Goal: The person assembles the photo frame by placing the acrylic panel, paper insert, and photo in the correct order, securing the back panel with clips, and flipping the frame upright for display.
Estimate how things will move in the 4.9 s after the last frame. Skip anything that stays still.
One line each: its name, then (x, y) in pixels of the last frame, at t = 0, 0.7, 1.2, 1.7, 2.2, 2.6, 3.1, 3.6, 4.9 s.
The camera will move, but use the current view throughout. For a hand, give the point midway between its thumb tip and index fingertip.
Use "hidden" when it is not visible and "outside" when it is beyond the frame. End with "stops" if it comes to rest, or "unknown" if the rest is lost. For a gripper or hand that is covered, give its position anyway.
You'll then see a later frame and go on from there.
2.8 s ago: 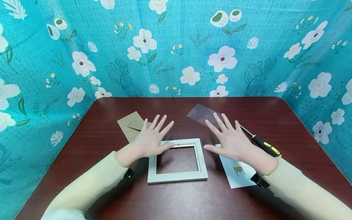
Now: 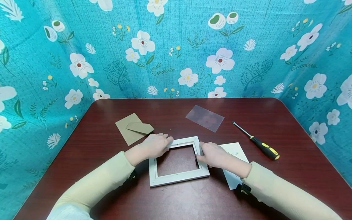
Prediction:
white photo frame: (178, 160) (183, 156) (184, 148) (183, 129) (183, 127) (185, 131) (186, 137) (185, 141) (186, 143)
left hand: (171, 147) (175, 145) (174, 141) (170, 129) (172, 132) (172, 133) (172, 134) (172, 137) (174, 140)
right hand: (202, 155) (205, 142) (203, 128) (210, 107) (203, 121) (203, 124) (201, 131) (200, 136) (200, 141)

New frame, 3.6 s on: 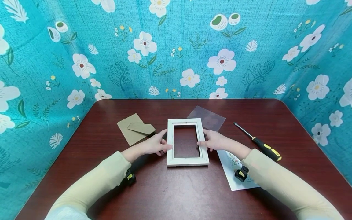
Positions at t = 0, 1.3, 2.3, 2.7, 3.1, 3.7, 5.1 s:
left hand: (173, 137) (175, 140) (174, 125) (176, 127) stops
right hand: (201, 137) (202, 142) (204, 137) (204, 138) (205, 135) (214, 117) (218, 117)

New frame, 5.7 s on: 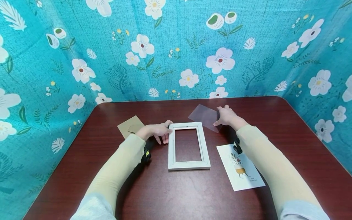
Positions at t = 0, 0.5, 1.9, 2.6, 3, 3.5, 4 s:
clear acrylic panel: (207, 117) (208, 116) (220, 108) (207, 114) (202, 124) (193, 137) (189, 141)
right hand: (219, 116) (221, 117) (234, 103) (223, 119) (217, 129) (209, 142) (205, 145)

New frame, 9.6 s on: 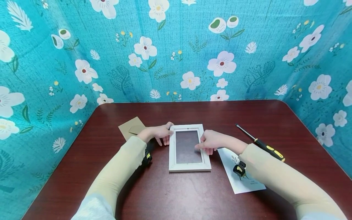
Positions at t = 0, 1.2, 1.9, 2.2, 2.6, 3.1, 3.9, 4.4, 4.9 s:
right hand: (204, 150) (237, 150) (239, 154) (238, 154) (238, 154) (239, 155) (244, 154) (246, 160) (248, 160)

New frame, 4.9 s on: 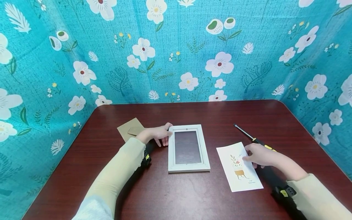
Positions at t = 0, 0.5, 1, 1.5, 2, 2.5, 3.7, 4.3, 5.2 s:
potted plant photo print: (239, 166) (235, 163) (232, 147) (217, 136) (207, 132) (197, 127) (201, 139) (199, 141) (192, 145)
right hand: (246, 159) (245, 156) (239, 136) (223, 124) (212, 118) (203, 114) (202, 124) (198, 128) (191, 135)

